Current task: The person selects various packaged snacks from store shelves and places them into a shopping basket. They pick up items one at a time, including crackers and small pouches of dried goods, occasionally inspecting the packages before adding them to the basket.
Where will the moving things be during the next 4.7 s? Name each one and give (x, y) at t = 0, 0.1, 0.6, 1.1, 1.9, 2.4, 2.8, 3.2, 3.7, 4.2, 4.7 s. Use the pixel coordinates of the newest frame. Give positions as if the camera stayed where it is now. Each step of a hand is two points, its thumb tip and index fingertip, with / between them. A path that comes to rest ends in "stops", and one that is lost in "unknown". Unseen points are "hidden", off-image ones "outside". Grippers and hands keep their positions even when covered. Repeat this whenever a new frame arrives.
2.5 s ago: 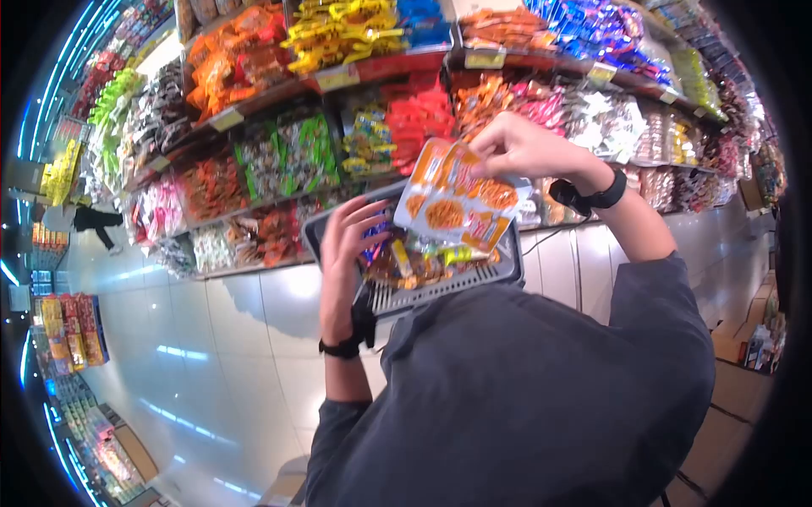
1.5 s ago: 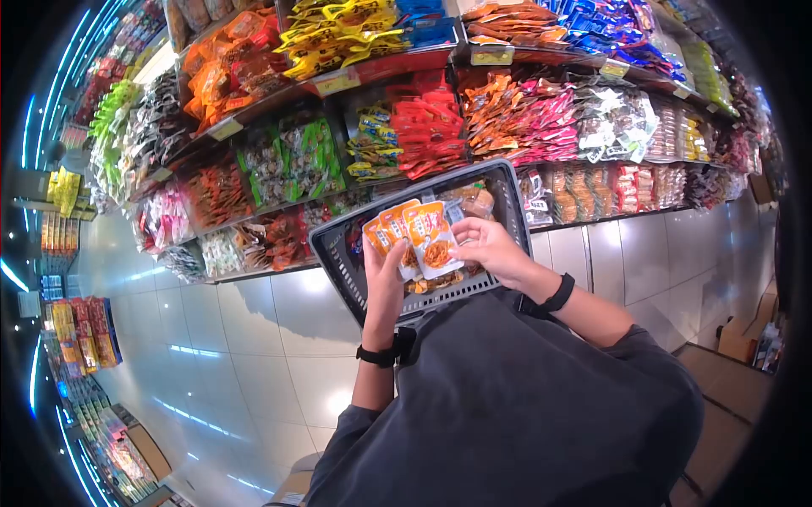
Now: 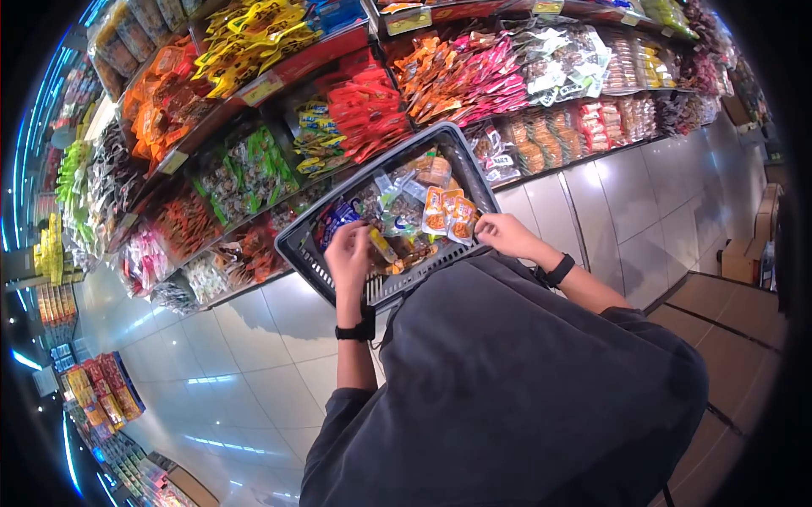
left hand: (363, 231)/(360, 226) (322, 245)/(316, 239) (318, 263)/(320, 269) (323, 272)/(322, 271) (330, 286)/(328, 278) (330, 286)/(327, 277) (330, 289)/(329, 283) (330, 288)/(329, 281) (330, 286)/(327, 276) (330, 287)/(328, 277) (332, 290)/(328, 285)
right hand: (482, 238)/(480, 230) (485, 219)/(486, 207) (474, 185)/(483, 172) (474, 186)/(479, 181) (476, 186)/(483, 185) (476, 186)/(482, 184) (476, 187)/(482, 186) (475, 185)/(482, 184) (475, 186)/(480, 177) (478, 190)/(484, 178) (478, 192)/(487, 178)

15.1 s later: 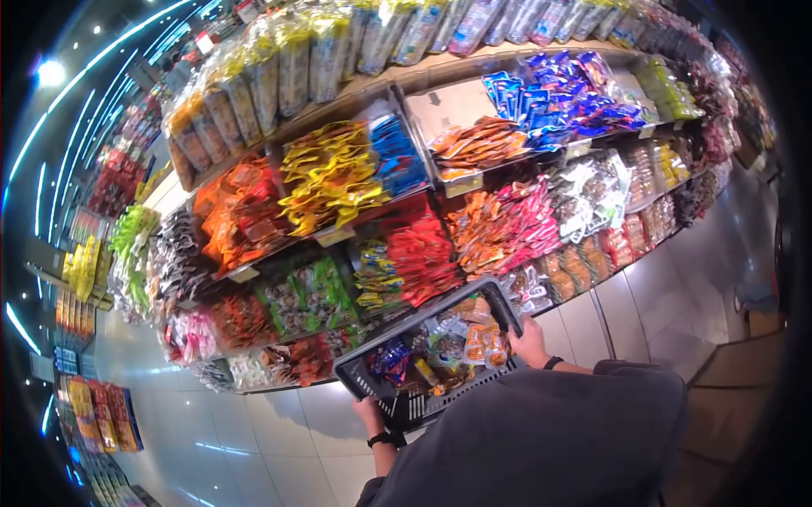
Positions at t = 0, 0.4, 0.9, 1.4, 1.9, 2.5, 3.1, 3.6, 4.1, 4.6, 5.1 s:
pair of orange-and-white snack pouches: hidden hidden (456, 136) (441, 132) (442, 128) (499, 269) (508, 151) (444, 129) (462, 142) hidden hidden
right hand: (512, 328)/(520, 323) (508, 331)/(519, 317) (474, 142)/(467, 127) (449, 129)/(440, 123) (455, 118)/(439, 116) (515, 263)/(507, 245) (531, 149)/(525, 126) (464, 121)/(446, 119) (489, 68)/(483, 60) (513, 77)/(500, 73) (516, 87)/(506, 75)

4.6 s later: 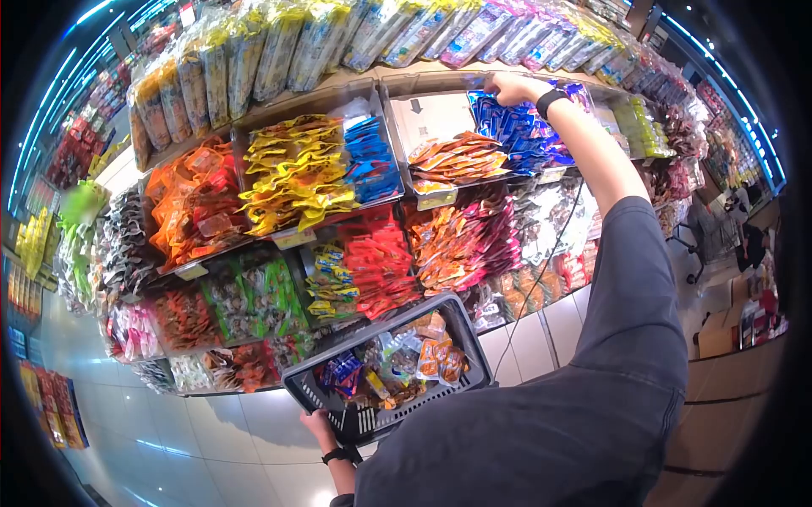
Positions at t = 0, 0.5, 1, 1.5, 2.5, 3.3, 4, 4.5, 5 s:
bunch of blue-and-white snack pouches: (486, 103) (486, 103) (486, 103) (489, 103) (492, 101) (501, 81) (462, 325) (461, 400) (461, 400)
right hand: (500, 97)/(488, 90) (502, 107)/(494, 94) (494, 93)/(493, 89) (498, 97)/(483, 89) (495, 96)/(488, 91) (513, 62)/(508, 57) (485, 308)/(483, 313) (475, 360)/(481, 341) (474, 358)/(476, 344)

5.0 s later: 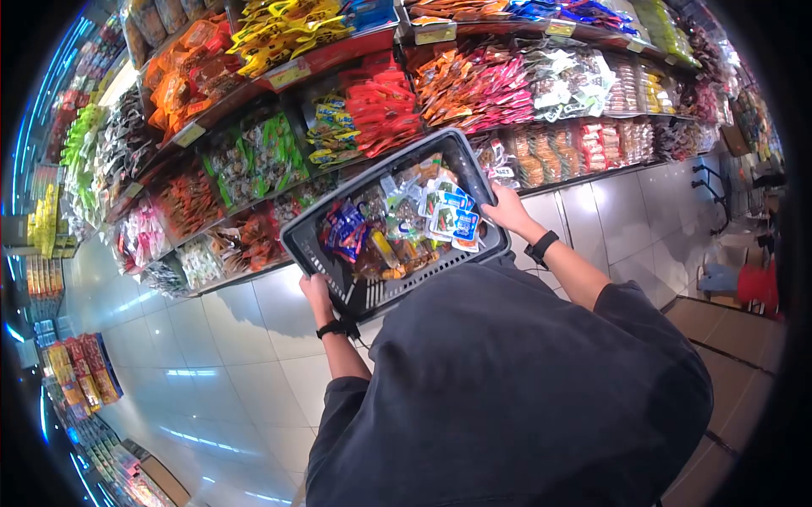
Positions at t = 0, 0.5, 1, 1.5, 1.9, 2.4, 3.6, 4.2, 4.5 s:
gray plastic shopping basket: (396, 224) (414, 274) (422, 275) (415, 263) (376, 234) (374, 212) stops
left hand: (324, 278)/(323, 273) (348, 328)/(344, 321) (348, 327)/(345, 322) (337, 314)/(335, 310) (294, 276)/(295, 270) (290, 251)/(293, 245) stops
right hand: (485, 206)/(488, 192) (499, 250)/(501, 238) (509, 251)/(508, 238) (505, 245)/(506, 234) (473, 233)/(477, 220) (465, 212)/(472, 202) (448, 66)/(434, 57) (450, 70)/(440, 56) (444, 68)/(435, 64)

